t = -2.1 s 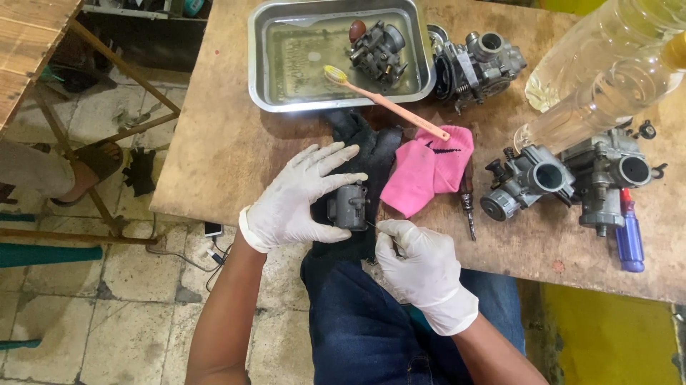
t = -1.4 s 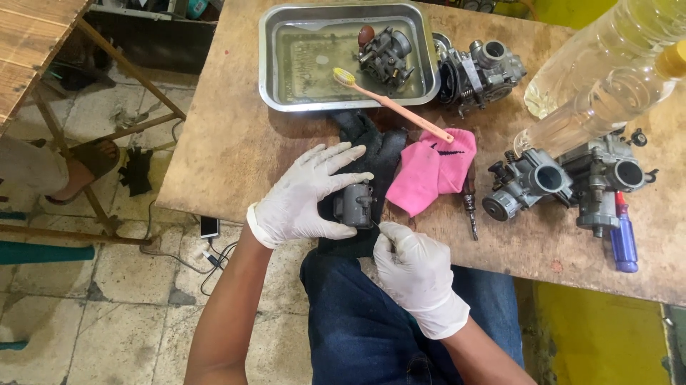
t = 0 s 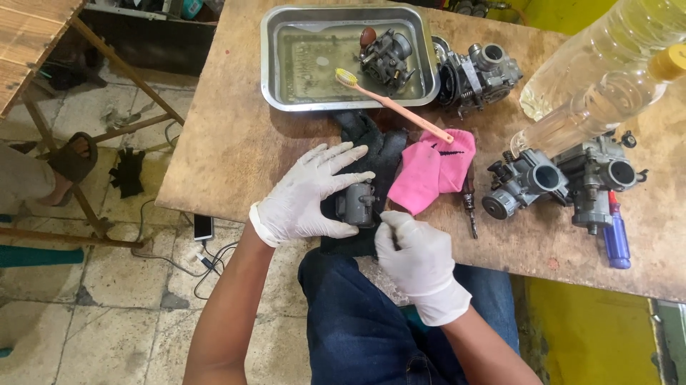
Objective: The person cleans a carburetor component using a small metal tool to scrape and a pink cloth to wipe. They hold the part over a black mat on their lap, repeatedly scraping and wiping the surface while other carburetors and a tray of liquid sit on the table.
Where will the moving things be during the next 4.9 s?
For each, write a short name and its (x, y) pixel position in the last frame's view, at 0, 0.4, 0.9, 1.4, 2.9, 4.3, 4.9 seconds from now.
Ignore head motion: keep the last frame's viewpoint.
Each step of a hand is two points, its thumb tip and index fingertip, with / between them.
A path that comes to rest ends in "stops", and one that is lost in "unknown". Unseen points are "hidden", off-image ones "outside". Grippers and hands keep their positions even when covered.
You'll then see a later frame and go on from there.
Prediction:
thin metal scraping tool: (378, 216) (413, 226) (396, 201) (377, 196) (374, 198) (372, 201) (373, 210)
right hand: (388, 224)/(383, 218) (420, 228)/(411, 213) (404, 190)/(397, 186) (388, 189)/(385, 180) (379, 194)/(376, 191) (376, 200)/(373, 194) (378, 210)/(374, 203)

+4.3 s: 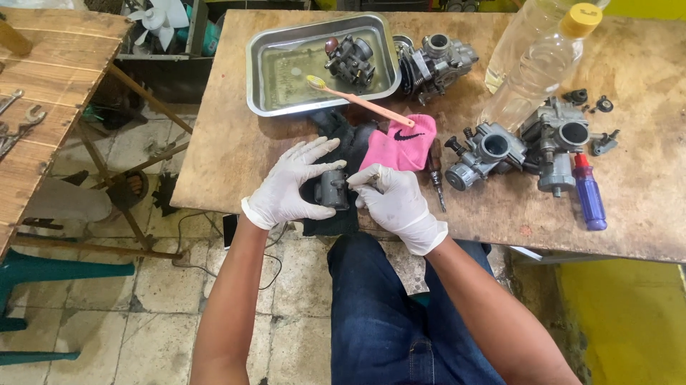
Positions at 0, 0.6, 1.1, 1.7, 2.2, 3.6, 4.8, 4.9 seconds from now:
thin metal scraping tool: (349, 186) (352, 194) (351, 197) (352, 191) (353, 191) (353, 199) (354, 207) (354, 210)
right hand: (354, 185)/(349, 179) (357, 195)/(350, 188) (361, 197)/(352, 191) (355, 186)/(353, 183) (356, 186)/(354, 181) (356, 198)/(351, 194) (367, 205)/(351, 206) (365, 217)/(350, 211)

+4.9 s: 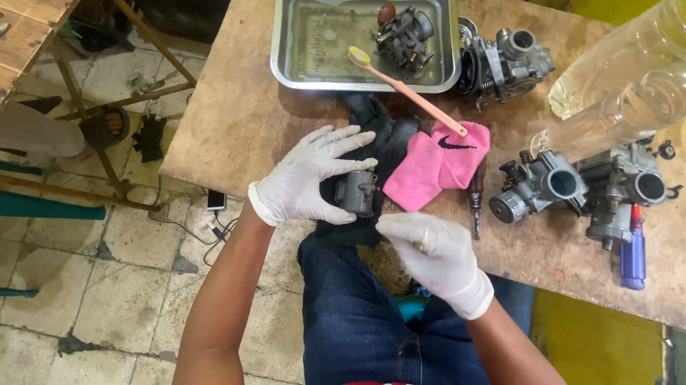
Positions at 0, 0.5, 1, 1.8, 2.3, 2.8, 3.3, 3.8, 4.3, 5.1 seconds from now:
right hand: (391, 231)/(376, 223) (385, 251)/(374, 232) (380, 248)/(370, 229) (385, 238)/(371, 229) (385, 233)/(380, 227) (383, 238)/(376, 230) (392, 239)/(374, 232) (392, 230)/(378, 220) (382, 240)/(374, 228) (379, 248)/(370, 231)

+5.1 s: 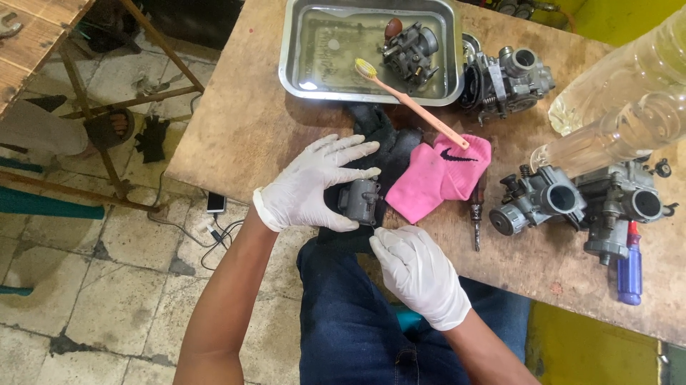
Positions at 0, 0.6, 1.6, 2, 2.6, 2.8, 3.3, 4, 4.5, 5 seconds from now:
thin metal scraping tool: (374, 229) (370, 227) (380, 229) (382, 212) (376, 203) (377, 201) (375, 206) (379, 214) (380, 219) (373, 218)
right hand: (379, 257)/(371, 240) (380, 237)/(368, 231) (384, 235)/(379, 233) (394, 217)/(391, 205) (388, 208)/(382, 199) (388, 208)/(384, 197) (389, 209)/(385, 201) (391, 220)/(391, 207) (385, 220)/(385, 212) (384, 233)/(379, 228)

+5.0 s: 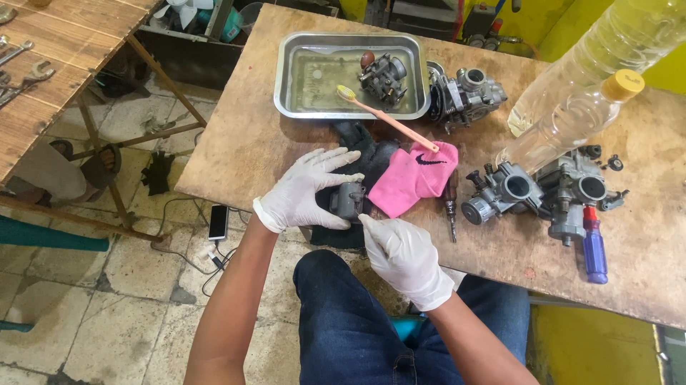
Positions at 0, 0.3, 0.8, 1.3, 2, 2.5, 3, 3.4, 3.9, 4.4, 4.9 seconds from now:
thin metal scraping tool: (358, 214) (358, 214) (356, 213) (356, 215) (357, 225) (380, 220) (387, 229) (390, 231) (388, 222) (376, 215) (379, 219)
left hand: (353, 231)/(366, 176) (353, 230)/(365, 176) (353, 230)/(364, 178) (350, 231)/(363, 177) (351, 228)/(364, 179) (351, 233)/(358, 184) (352, 231)/(347, 189) stops
right hand: (368, 227)/(363, 222) (367, 232)/(365, 219) (364, 242)/(350, 221) (345, 261)/(341, 229) (349, 255)/(341, 237) (396, 242)/(392, 228) (399, 240)/(400, 234) (403, 242)/(403, 233) (404, 233)/(401, 221) (401, 227)/(390, 220) (389, 230)/(387, 228)

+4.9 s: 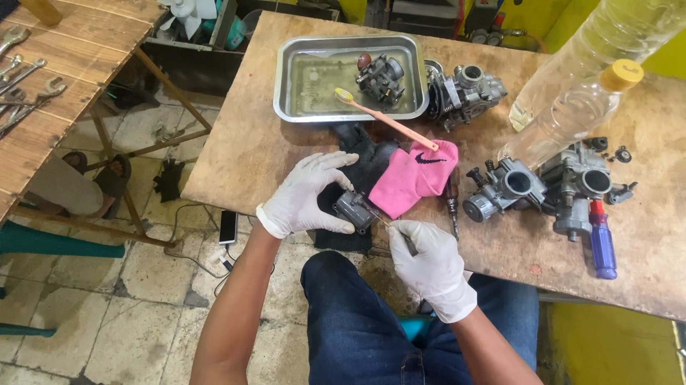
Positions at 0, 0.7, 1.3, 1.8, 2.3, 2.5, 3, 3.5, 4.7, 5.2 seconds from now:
thin metal scraping tool: (381, 219) (371, 204) (367, 200) (370, 198) (371, 199) (370, 198) (371, 199) (372, 200) (377, 195) (352, 111)
left hand: (356, 234)/(351, 190) (357, 234)/(347, 192) (368, 235)/(366, 194) (369, 229)/(362, 200) stops
right hand: (390, 230)/(388, 228) (373, 214)/(376, 212) (376, 204)/(376, 199) (374, 197)/(373, 195) (378, 198)/(376, 195) (377, 198)/(376, 195) (377, 198)/(376, 194) (380, 200)/(376, 198) (394, 200)/(391, 193) (368, 124)/(361, 117)

